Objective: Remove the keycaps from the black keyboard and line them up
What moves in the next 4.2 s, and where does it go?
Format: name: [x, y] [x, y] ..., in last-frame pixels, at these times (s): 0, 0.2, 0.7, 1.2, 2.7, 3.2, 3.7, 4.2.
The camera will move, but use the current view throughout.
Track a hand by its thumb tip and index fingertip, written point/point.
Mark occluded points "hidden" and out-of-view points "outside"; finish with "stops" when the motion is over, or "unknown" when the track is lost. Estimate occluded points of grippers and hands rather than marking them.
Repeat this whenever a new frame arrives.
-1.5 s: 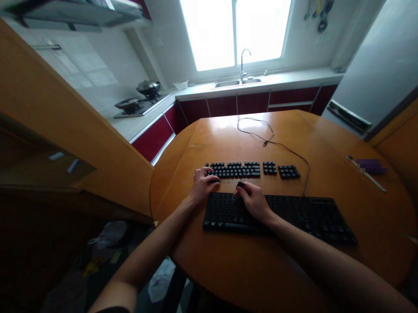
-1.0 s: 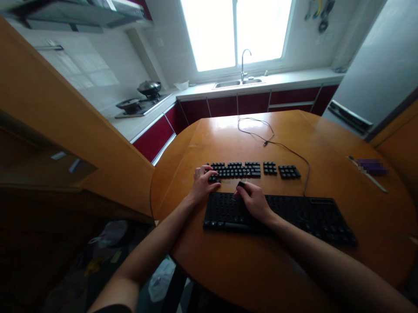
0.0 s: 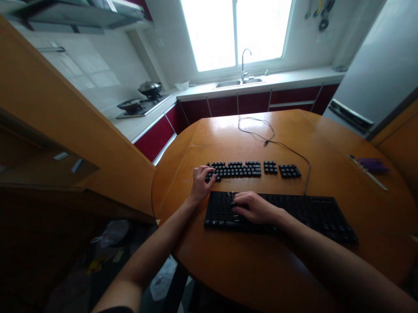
wire keycap puller: [233, 203] [235, 209] [233, 205] [234, 203] [248, 180] stops
black keycap: hidden hidden hidden hidden [239, 186] [222, 179] stops
left hand: [215, 175]/[215, 171] [214, 174]/[215, 172] [214, 175]/[216, 172] [214, 175]/[215, 173] [240, 189]/[240, 184] [225, 183]/[224, 179] [225, 182]/[223, 175] [225, 181]/[224, 171]
right hand: [234, 209]/[242, 216] [237, 218]/[243, 222] [235, 211]/[243, 217] [235, 209]/[243, 215] [246, 181]/[245, 188] [246, 180]/[244, 186] stops

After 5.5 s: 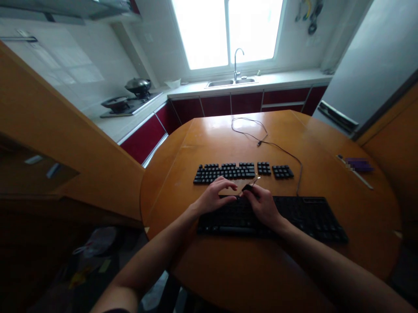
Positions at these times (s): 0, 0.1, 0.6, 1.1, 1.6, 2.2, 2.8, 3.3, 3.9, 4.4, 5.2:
wire keycap puller: [248, 188] [249, 188] [247, 188] [250, 185] [250, 186] [250, 186] [251, 186] [242, 214] [244, 194] [248, 188] [252, 183]
black keycap: [238, 198] [240, 197] [241, 199] [226, 182] [221, 181] [217, 180] hidden hidden hidden hidden hidden
black keycap: hidden hidden hidden hidden hidden hidden hidden hidden [241, 211] [241, 196] [234, 181]
left hand: [236, 198]/[238, 190] [239, 201]/[241, 194] [239, 203]/[243, 198] [229, 186]/[229, 183] [223, 185]/[222, 179] [222, 183]/[220, 173] [222, 183]/[220, 171] [223, 179]/[224, 173] [225, 179]/[226, 176] [240, 201]/[241, 193] [237, 186]/[236, 181]
right hand: [245, 191]/[242, 196] [245, 190]/[243, 195] [244, 191]/[243, 195] [245, 188]/[244, 196] [245, 188]/[243, 196] [245, 189]/[244, 196] [246, 188]/[245, 195] [244, 223]/[248, 229] [242, 200]/[244, 207] [245, 191]/[242, 195] [249, 187]/[248, 195]

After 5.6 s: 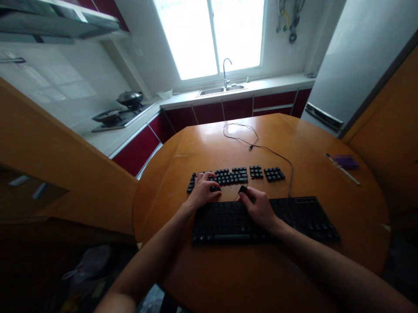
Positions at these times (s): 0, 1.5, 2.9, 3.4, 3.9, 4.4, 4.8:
wire keycap puller: [243, 190] [242, 222] [241, 192] [245, 189] stops
black keycap: hidden hidden [237, 205] [223, 188] stops
left hand: [220, 194]/[219, 190] [220, 185]/[219, 184] [238, 209]/[240, 204] [225, 191]/[224, 188] [223, 193]/[221, 188] [223, 191]/[223, 184] [222, 190]/[220, 176]
right hand: [240, 194]/[238, 201] [246, 229]/[257, 235] [240, 196]/[238, 200] [241, 192]/[240, 198] stops

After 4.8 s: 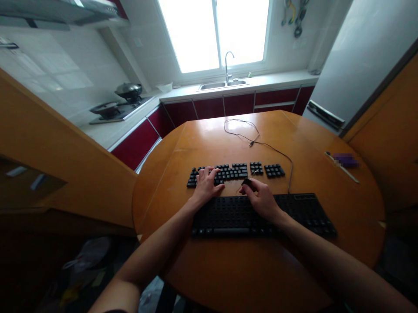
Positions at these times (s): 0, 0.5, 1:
wire keycap puller: [248, 183] [252, 198] hidden
right hand: [243, 185]/[241, 191] [252, 205]/[249, 206] unknown

